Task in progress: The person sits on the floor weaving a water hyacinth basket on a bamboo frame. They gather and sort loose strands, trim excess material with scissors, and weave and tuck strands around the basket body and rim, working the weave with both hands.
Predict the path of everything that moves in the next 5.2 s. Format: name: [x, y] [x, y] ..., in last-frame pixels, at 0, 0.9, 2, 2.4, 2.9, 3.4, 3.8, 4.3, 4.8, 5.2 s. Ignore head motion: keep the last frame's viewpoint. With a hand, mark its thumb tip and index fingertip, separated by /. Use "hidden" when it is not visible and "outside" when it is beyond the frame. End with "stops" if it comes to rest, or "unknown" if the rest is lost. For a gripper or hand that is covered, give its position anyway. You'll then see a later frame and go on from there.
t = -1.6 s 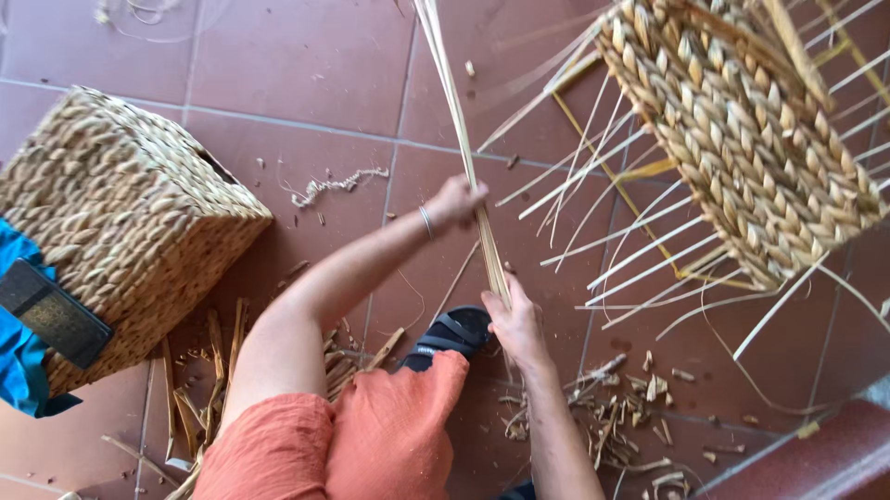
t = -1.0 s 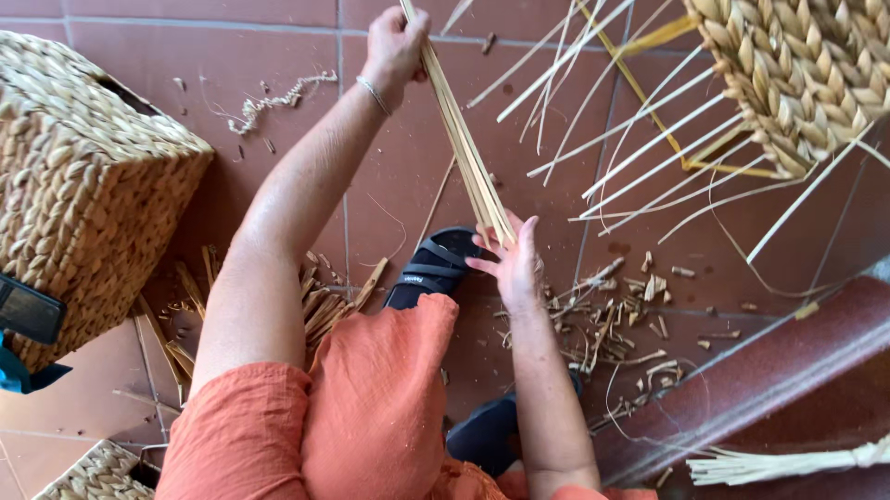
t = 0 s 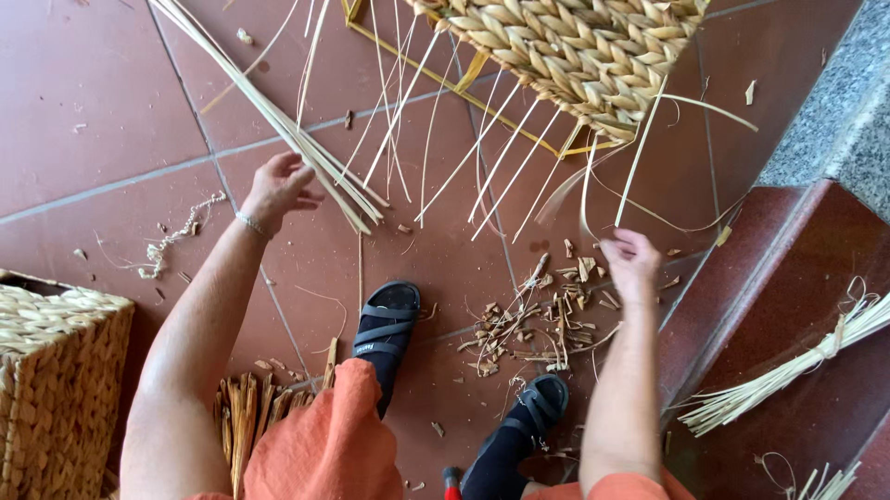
unfinished woven basket on yellow frame: [570, 49] [579, 48] [591, 400] [504, 369] [461, 414] [452, 416] [429, 325] [429, 327] [471, 363] [505, 456]
left hand: [312, 164]/[306, 156] [292, 222]/[304, 216] [323, 409]/[366, 389] [248, 396]/[278, 397] [321, 481]/[252, 417] [216, 400]/[230, 356] [222, 372]/[251, 319] [242, 351]/[260, 332] [284, 369]/[295, 378] [339, 496]/[327, 490]
right hand: [605, 241]/[620, 230] [698, 148]/[690, 134] outside outside/[740, 474] outside outside outside outside outside outside

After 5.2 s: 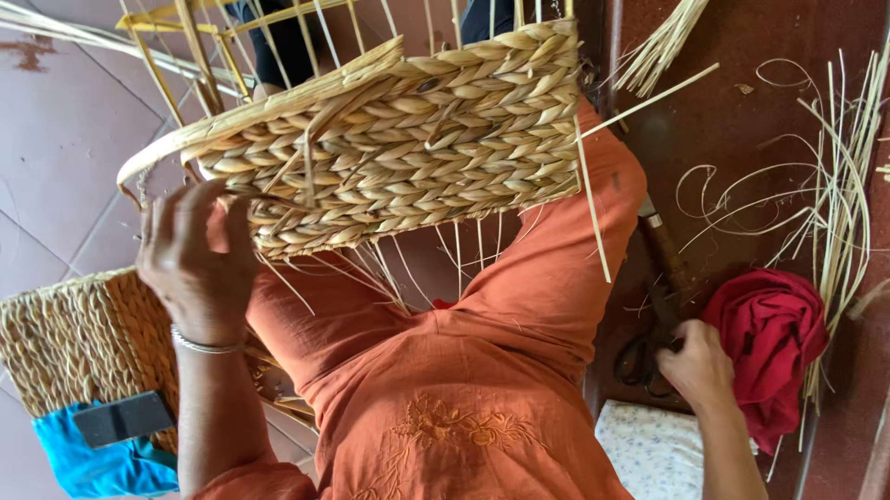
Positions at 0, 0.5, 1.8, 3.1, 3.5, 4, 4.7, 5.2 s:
unfinished woven basket on yellow frame: [389, 139] [392, 146] [398, 148] [406, 144] [408, 141] [396, 142] stops
large dark metal scissors: [667, 326] [673, 234] [598, 130] [526, 126] [518, 130] [532, 163] [470, 156] [475, 153]
left hand: [236, 192]/[218, 184] [503, 96]/[520, 83] [519, 74]/[546, 63] [448, 143]/[438, 135] [448, 141]/[439, 138] [363, 222]/[361, 207] [410, 200]/[398, 200] [409, 200]/[396, 196]
right hand: [665, 352]/[685, 328] [636, 245]/[683, 202] [572, 153]/[603, 96] [516, 154]/[511, 105] [511, 166]/[512, 102] [521, 199]/[525, 136] [471, 197]/[460, 137] [476, 197]/[466, 136]

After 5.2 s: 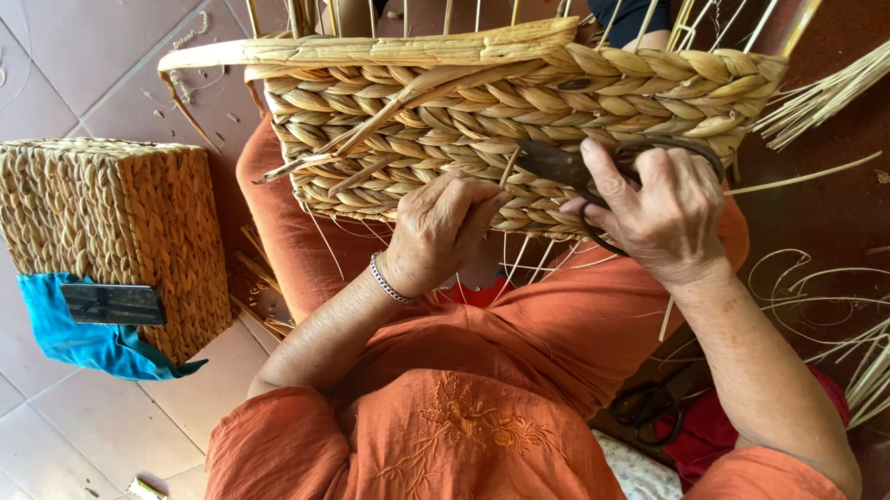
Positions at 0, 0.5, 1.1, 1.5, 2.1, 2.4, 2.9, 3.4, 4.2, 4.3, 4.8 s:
large dark metal scissors: [598, 172] [586, 171] [517, 193] [452, 185] [373, 175] [374, 188] [379, 164] [389, 159] [274, 241] [257, 247] [245, 237]
left hand: [502, 202]/[490, 195] [492, 221]/[481, 220] [446, 267]/[449, 248] [428, 255]/[427, 240] [412, 244]/[409, 230] [391, 192]/[364, 172] [394, 186]/[381, 185] [404, 185]/[390, 185] [314, 168]/[306, 169] [316, 180]/[312, 187] [314, 196]/[318, 204]
right hand: [565, 211]/[586, 142] [563, 206]/[585, 128] [549, 213]/[544, 158] [555, 207]/[557, 148] [544, 214]/[545, 148] [519, 234]/[526, 161] [496, 204]/[481, 148] [479, 197]/[471, 134] [431, 259]/[427, 208] [404, 266]/[401, 210] [362, 248]/[362, 214]

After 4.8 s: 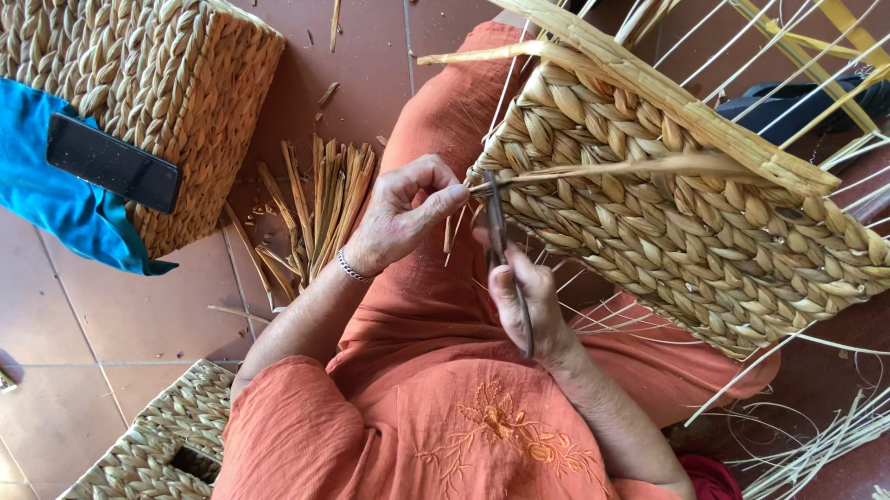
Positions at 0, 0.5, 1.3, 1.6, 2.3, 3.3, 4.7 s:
unfinished woven basket on yellow frame: [674, 194] [674, 194] [674, 194] [674, 194] [664, 223] [676, 227] [653, 223]
large dark metal scissors: [505, 257] [636, 327] [814, 394] [837, 400] stops
left hand: [458, 193]/[453, 200] [402, 138]/[400, 106] [583, 15]/[589, 2] [569, 140]/[570, 122] [650, 148]/[678, 123] [697, 110]/[719, 111] [613, 118]/[621, 108]
right hand: [492, 266]/[484, 226] [555, 338]/[559, 259] [733, 374]/[775, 373] [778, 364]/[795, 362] [724, 155]/[737, 150] [713, 164]/[719, 156] [717, 136]/[730, 131]

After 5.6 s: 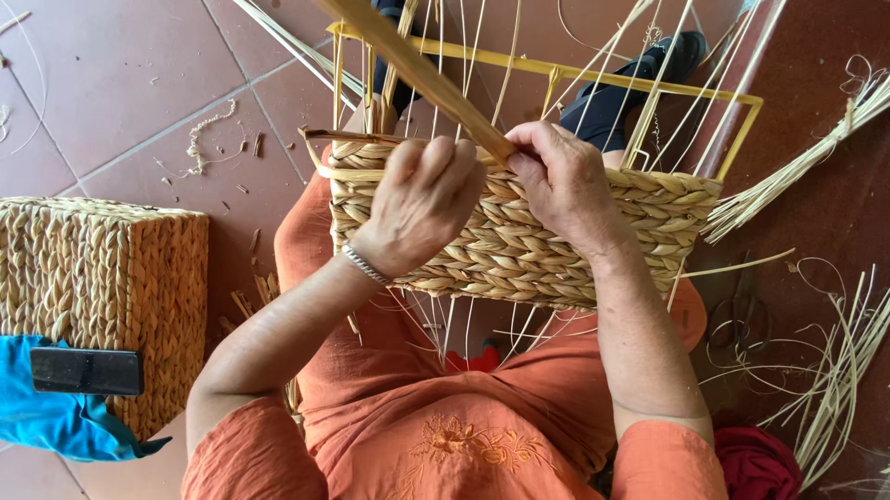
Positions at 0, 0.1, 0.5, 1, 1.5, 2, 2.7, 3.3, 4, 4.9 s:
left hand: [463, 172]/[467, 161] [475, 152]/[473, 149] [465, 130]/[472, 135] [415, 141]/[413, 134] [408, 158]/[390, 136] [402, 160]/[405, 151] [469, 115]/[463, 112] [440, 175]/[456, 159] [417, 173]/[402, 144] [431, 140]/[433, 119]
right hand: [505, 154]/[508, 142] [510, 151]/[513, 143] [509, 140]/[511, 133] [491, 140]/[496, 142] [495, 124]/[510, 98] [487, 172]/[477, 143] [491, 136]/[497, 127] [470, 133]/[470, 134] [463, 110]/[478, 92] [455, 132]/[459, 121]

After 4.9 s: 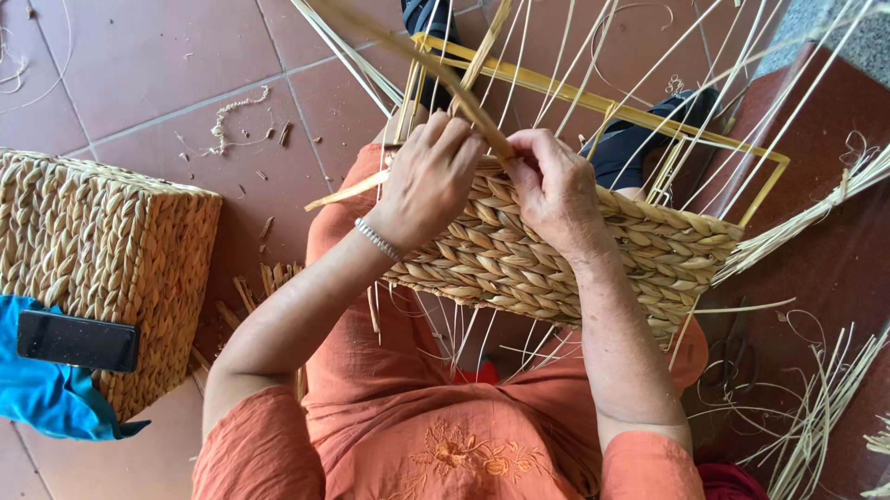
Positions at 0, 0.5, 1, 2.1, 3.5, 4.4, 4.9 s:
left hand: [474, 161]/[480, 142] [469, 135]/[472, 144] [434, 127]/[422, 122] [409, 155]/[409, 150] [450, 165]/[442, 98] [404, 209]/[394, 190] [395, 184]/[396, 169]
right hand: [502, 157]/[508, 148] [506, 145]/[517, 132] [495, 135]/[502, 136] [488, 182]/[478, 148] [480, 146]/[473, 140] [465, 123]/[456, 111] [468, 169]/[465, 131]

